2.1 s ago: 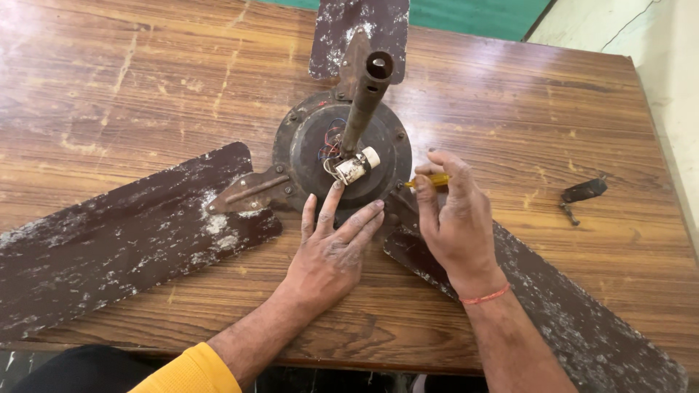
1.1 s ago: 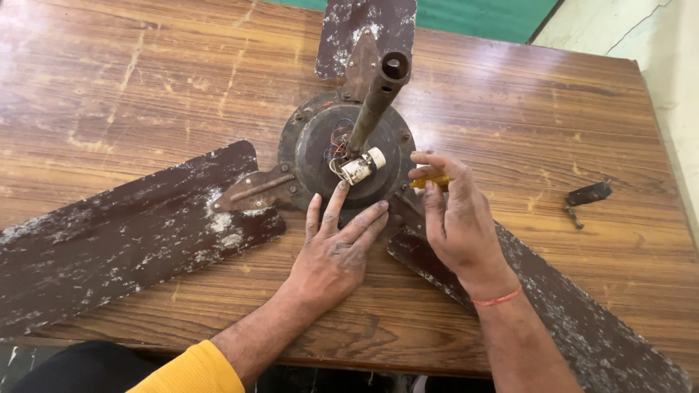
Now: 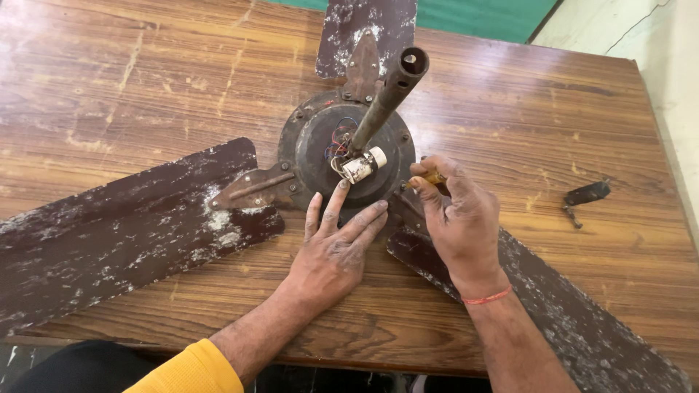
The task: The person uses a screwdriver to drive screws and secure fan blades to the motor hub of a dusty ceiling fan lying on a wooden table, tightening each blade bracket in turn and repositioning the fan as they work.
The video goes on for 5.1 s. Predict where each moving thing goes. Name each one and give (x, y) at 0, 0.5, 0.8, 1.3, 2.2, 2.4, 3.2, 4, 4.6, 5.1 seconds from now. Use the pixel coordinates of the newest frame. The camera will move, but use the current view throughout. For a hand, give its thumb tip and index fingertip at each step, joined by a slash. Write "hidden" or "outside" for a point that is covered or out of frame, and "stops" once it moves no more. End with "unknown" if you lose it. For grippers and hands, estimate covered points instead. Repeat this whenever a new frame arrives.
yellow screwdriver: (429, 179) (431, 178) (420, 185) (415, 187) (414, 197) (407, 198) (415, 192) (411, 193) (414, 199) (416, 198)
left hand: (354, 246)/(382, 214) (356, 246)/(383, 213) (356, 246)/(382, 211) (358, 251)/(390, 228) stops
right hand: (412, 183)/(422, 153) (420, 178)/(437, 148) (415, 185)/(429, 152) (411, 187)/(418, 159) (401, 189)/(405, 173) (405, 201)/(396, 180) (401, 193)/(411, 169) (395, 201)/(409, 171) (401, 194)/(423, 186) (418, 200)/(421, 188)

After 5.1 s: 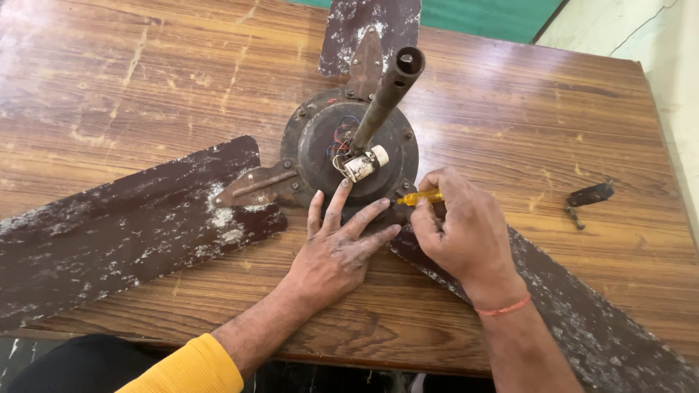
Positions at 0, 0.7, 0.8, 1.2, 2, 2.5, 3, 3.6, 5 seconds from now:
yellow screwdriver: (421, 198) (423, 203) (423, 204) (424, 203) (477, 158) (480, 177) (485, 191) (478, 190) (467, 178)
dusty brown ceiling fan: (349, 153) (350, 152) (350, 152) (350, 151) (355, 152) (359, 159) (371, 168) (368, 169) (364, 164)
left hand: (363, 251)/(395, 232) (361, 252)/(395, 231) (363, 250)/(396, 231) (361, 251)/(396, 232) (390, 245)/(381, 238) (407, 232)/(412, 236) (414, 251)/(412, 252) (383, 221)/(383, 232) (380, 219)/(377, 217)
right hand: (423, 199)/(426, 187) (416, 200)/(431, 195) (419, 197)/(438, 194) (413, 199)/(429, 195) (482, 164)/(485, 147) (490, 183)/(489, 175) (494, 203)/(499, 189) (485, 204)/(490, 190) (461, 180)/(473, 172)

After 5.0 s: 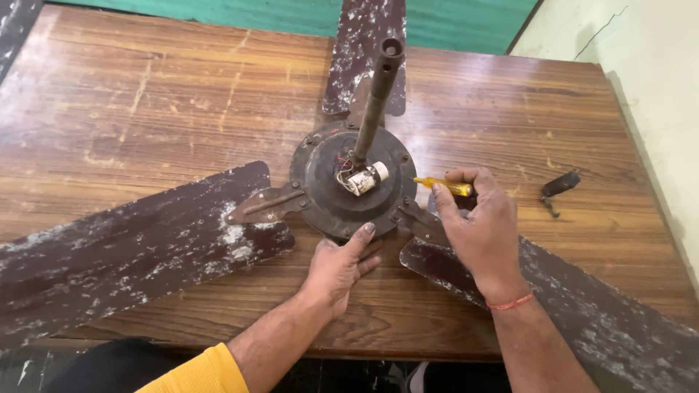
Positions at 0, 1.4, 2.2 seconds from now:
yellow screwdriver: (444, 186) (429, 185) (425, 186)
right hand: (439, 188)/(450, 180) (419, 189)/(432, 156) (418, 185)/(428, 156)

